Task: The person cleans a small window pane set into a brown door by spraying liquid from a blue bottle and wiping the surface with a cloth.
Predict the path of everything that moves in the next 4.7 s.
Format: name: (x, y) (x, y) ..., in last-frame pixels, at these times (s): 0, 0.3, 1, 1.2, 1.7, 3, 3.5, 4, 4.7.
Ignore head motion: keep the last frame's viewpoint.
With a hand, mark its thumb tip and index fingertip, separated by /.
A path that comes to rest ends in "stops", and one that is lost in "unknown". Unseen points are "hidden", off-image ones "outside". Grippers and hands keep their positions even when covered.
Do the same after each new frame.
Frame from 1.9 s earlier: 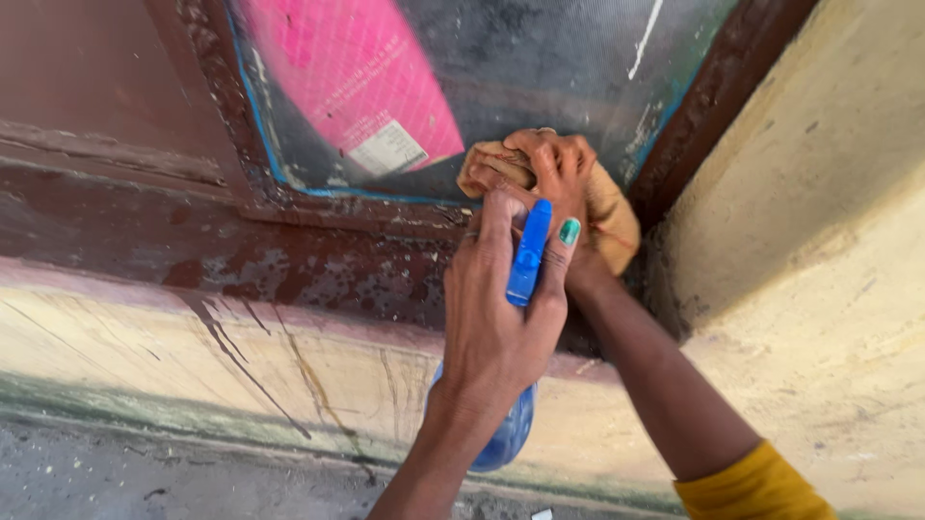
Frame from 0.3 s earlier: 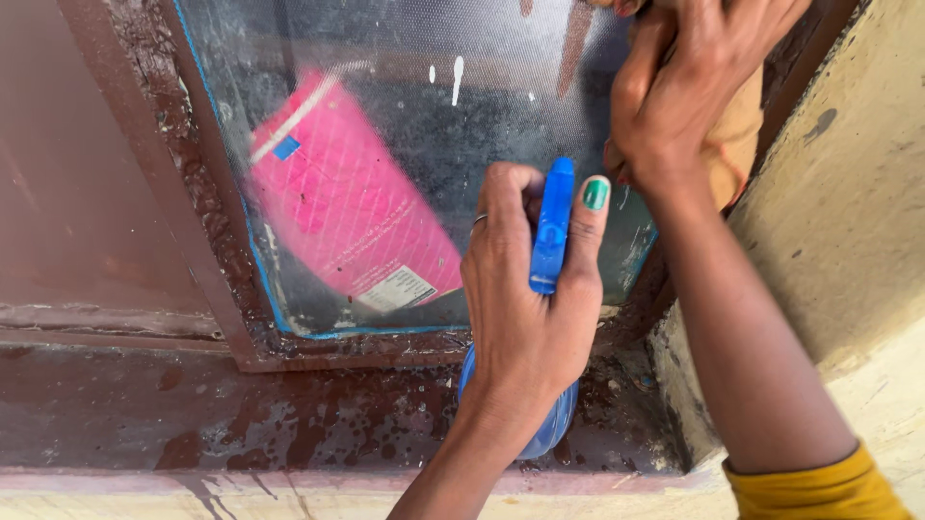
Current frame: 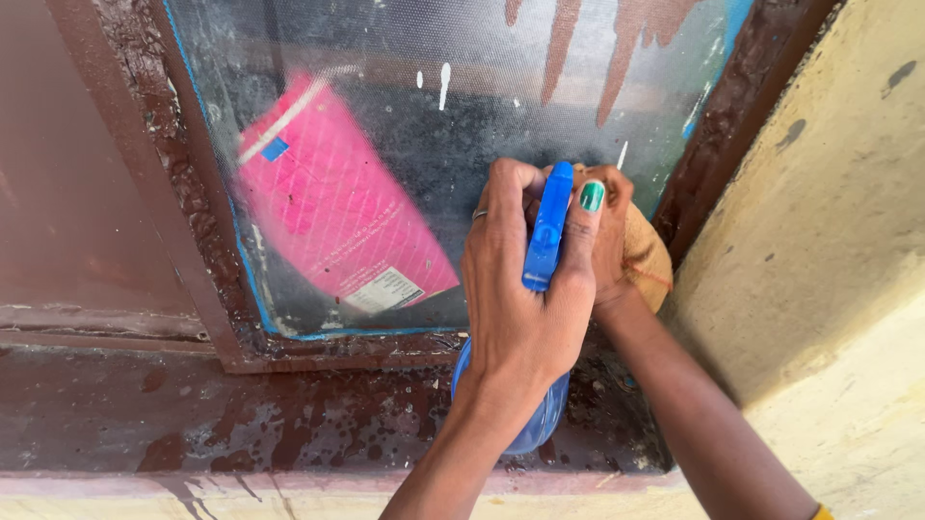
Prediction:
blue spray bottle: (535, 283) (545, 291) (519, 299) (527, 301) (546, 311) (416, 316) (389, 348) (363, 400) (264, 410)
orange cloth with red stitching: (624, 243) (704, 85) (665, 106) (582, 225) (659, 135) (522, 213) (501, 151) (541, 105) (474, 125)
left hand: (596, 185)/(555, 195) (606, 195)/(558, 208) (575, 204)/(537, 219) (583, 207)/(542, 217) (613, 211)/(566, 223) (450, 205)/(417, 220) (423, 229)/(396, 257) (395, 275)/(360, 293) (295, 291)/(263, 304)
right hand: (536, 198)/(539, 179) (674, 45)/outside (618, 52)/(633, 2) (537, 154)/(530, 139) (630, 110)/(679, 58) (392, 215)/(381, 184) (429, 131)/(405, 75) (409, 63)/(418, 56) (340, 74)/(335, 45)

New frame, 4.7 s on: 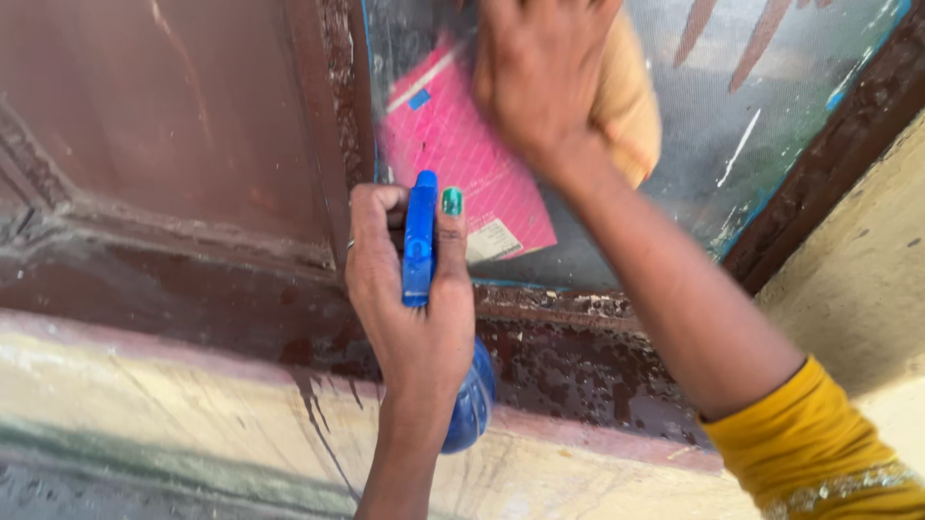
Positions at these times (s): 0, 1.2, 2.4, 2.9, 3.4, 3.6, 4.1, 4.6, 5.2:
blue spray bottle: (415, 298) (271, 241) (316, 243) (290, 253) (352, 259) (391, 260) (421, 282) (421, 291) (497, 302)
orange cloth with red stitching: (600, 79) (553, 31) (483, 88) (468, 154) (489, 197) (543, 93) (553, 152) (557, 238) (616, 240)
left hand: (445, 206)/(422, 212) (330, 142)/(304, 151) (383, 157)/(360, 166) (358, 161)/(335, 177) (408, 182)/(384, 180) (444, 181)/(420, 183) (476, 209)/(450, 214) (473, 220)/(450, 221) (555, 227)/(524, 238)
right hand: (482, 28)/(482, 0) outside (371, 117)/(367, 82) (374, 174)/(365, 145) (407, 208)/(403, 175) (437, 113)/(436, 94) (481, 154)/(475, 133) (495, 221)/(498, 209) (545, 229)/(545, 207)

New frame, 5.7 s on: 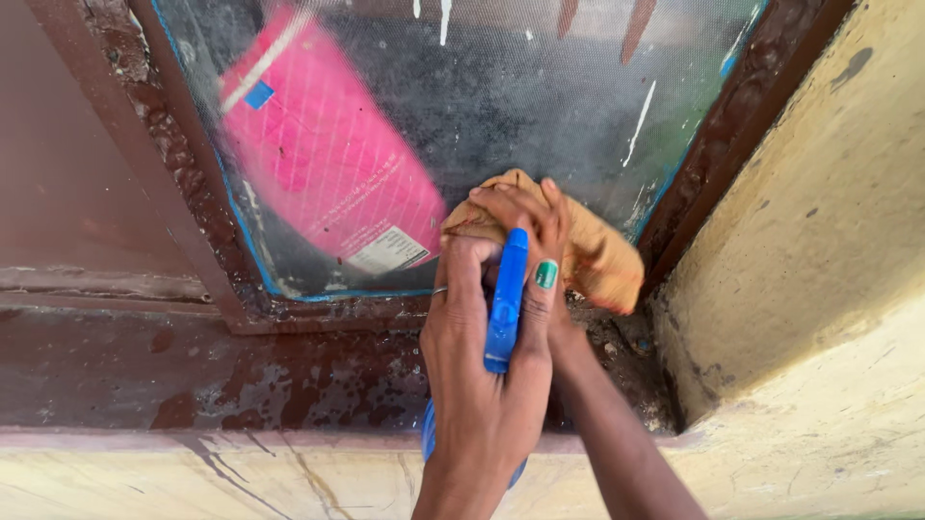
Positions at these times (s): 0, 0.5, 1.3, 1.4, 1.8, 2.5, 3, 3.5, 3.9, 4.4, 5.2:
blue spray bottle: (496, 363) (526, 358) (555, 376) (559, 369) (561, 363) (492, 350) (421, 360) (326, 391) (259, 407) (205, 435) (304, 416)
orange cloth with red stitching: (556, 238) (578, 205) (628, 231) (677, 149) (614, 257) (571, 248) (512, 241) (461, 257) (447, 156) (357, 133) (426, 261)
left hand: (546, 259)/(513, 255) (576, 274)/(542, 280) (615, 281)/(578, 286) (618, 282)/(580, 285) (622, 277)/(584, 278) (542, 268)/(507, 278) (470, 262)/(442, 275) (364, 277)/(343, 286) (301, 303)/(285, 326) (246, 328)/(225, 338) (346, 329)/(320, 343)
right hand: (461, 237)/(478, 195) (505, 204)/(482, 192) (579, 189)/(543, 152) (615, 135)/(585, 91) (564, 239)/(541, 210) (515, 218)/(481, 206) (418, 227)/(422, 201) (361, 256)/(360, 223) (343, 139)/(307, 129) (237, 123)/(202, 116) (366, 251)/(324, 239)

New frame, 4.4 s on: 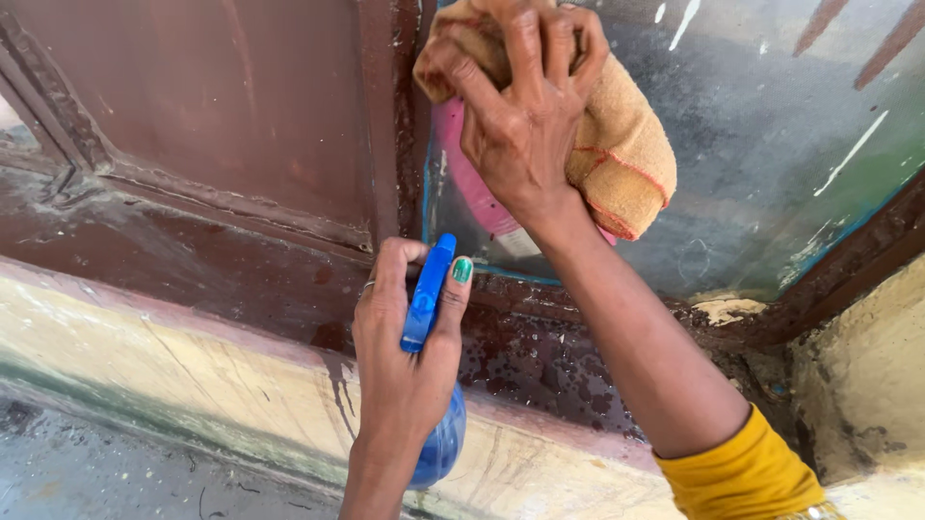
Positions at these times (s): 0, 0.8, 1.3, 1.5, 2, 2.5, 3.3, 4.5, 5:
blue spray bottle: (412, 344) (482, 352) (539, 369) (579, 370) (649, 391) (692, 396) (770, 419) (770, 278) (807, 239)
orange cloth with red stitching: (564, 116) (588, 246) (698, 200) (650, 284) (676, 292) (751, 273) (834, 270) outside (887, 129)
left hand: (462, 263)/(435, 270) (533, 286)/(504, 293) (580, 312)/(554, 307) (624, 314)/(598, 300) (710, 324)/(679, 320) (762, 327)/(720, 323) (869, 348)/(805, 343) (911, 179)/(820, 186) outside/(851, 135)
right hand: (462, 92)/(443, 83) (530, 226)/(502, 208) (631, 174)/(604, 156) (570, 295)/(553, 271) (597, 309)/(580, 271) (692, 267)/(685, 235) (759, 226)/(753, 201) (833, 17)/outside (819, 67)/(820, 19)

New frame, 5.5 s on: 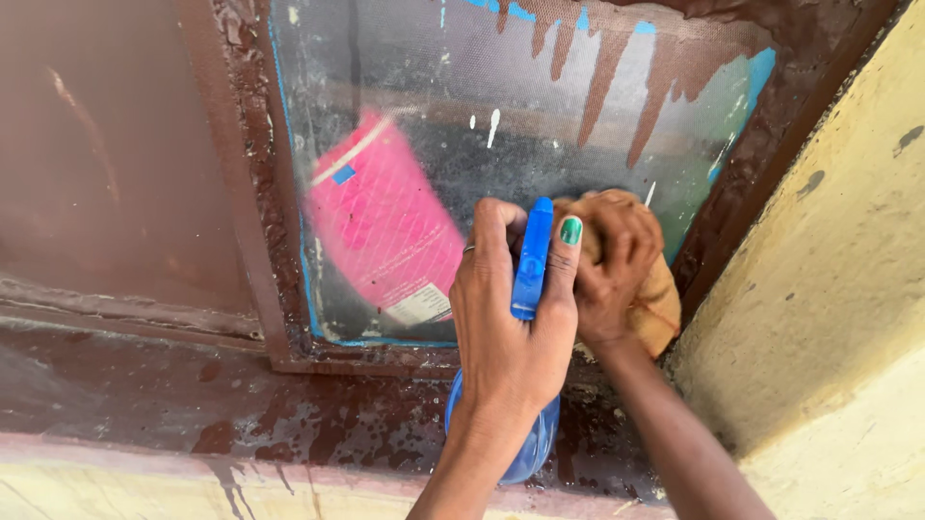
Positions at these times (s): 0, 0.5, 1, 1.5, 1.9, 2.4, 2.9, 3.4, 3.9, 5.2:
blue spray bottle: (523, 312) (474, 316) (416, 320) (303, 323) (236, 333) (267, 323) (340, 289) (394, 285) (427, 312) (436, 337)
orange cloth with red stitching: (624, 267) (618, 220) (578, 176) (498, 119) (438, 79) (387, 173) (392, 156) (411, 165) (409, 163) (350, 201)
left hand: (572, 220)/(531, 239) (515, 221)/(477, 245) (459, 229)/(433, 244) (348, 233)/(322, 244) (288, 241)/(269, 254) (318, 237)/(315, 246) (387, 203)/(379, 207) (429, 209)/(410, 203) (469, 311)/(383, 172) (379, 169)/(334, 98)
right hand: (564, 229)/(579, 208) (589, 176)/(574, 144) (515, 152)/(501, 115) (425, 115)/(394, 59) (347, 89)/(297, 42) (338, 196)/(312, 139) (392, 213)/(384, 148) (397, 338)/(450, 208) (419, 335)/(464, 246) (406, 335)/(417, 291)

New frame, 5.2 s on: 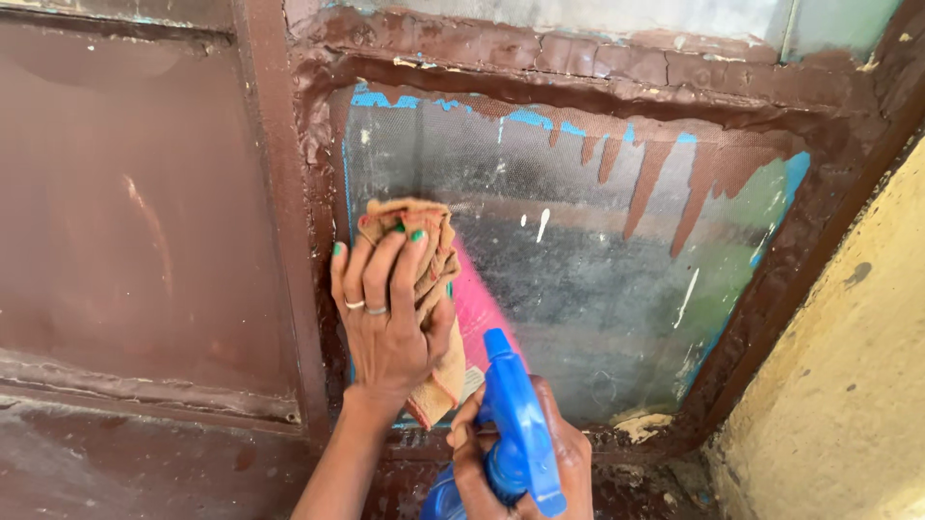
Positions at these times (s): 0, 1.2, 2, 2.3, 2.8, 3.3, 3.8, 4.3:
blue spray bottle: (506, 441) (577, 447) (668, 453) (680, 463) (709, 453) (751, 456) (757, 453) (772, 464)
orange cloth with red stitching: (419, 303) (492, 214) (558, 304) (596, 277) (614, 286) (649, 303) (676, 293) (696, 284)
left hand: (443, 268)/(410, 212) (518, 217)/(511, 156) (591, 289)/(617, 247) (610, 253)/(611, 198) (639, 276)/(650, 230) (674, 276)/(697, 234) (700, 264)/(731, 218) (712, 253)/(753, 205)
right hand: (474, 438)/(485, 391) (519, 409)/(533, 393) (605, 410)/(639, 376) (626, 418)/(651, 408) (650, 416)/(677, 392) (695, 414)/(721, 391) (707, 414)/(729, 405) (719, 420)/(743, 412)

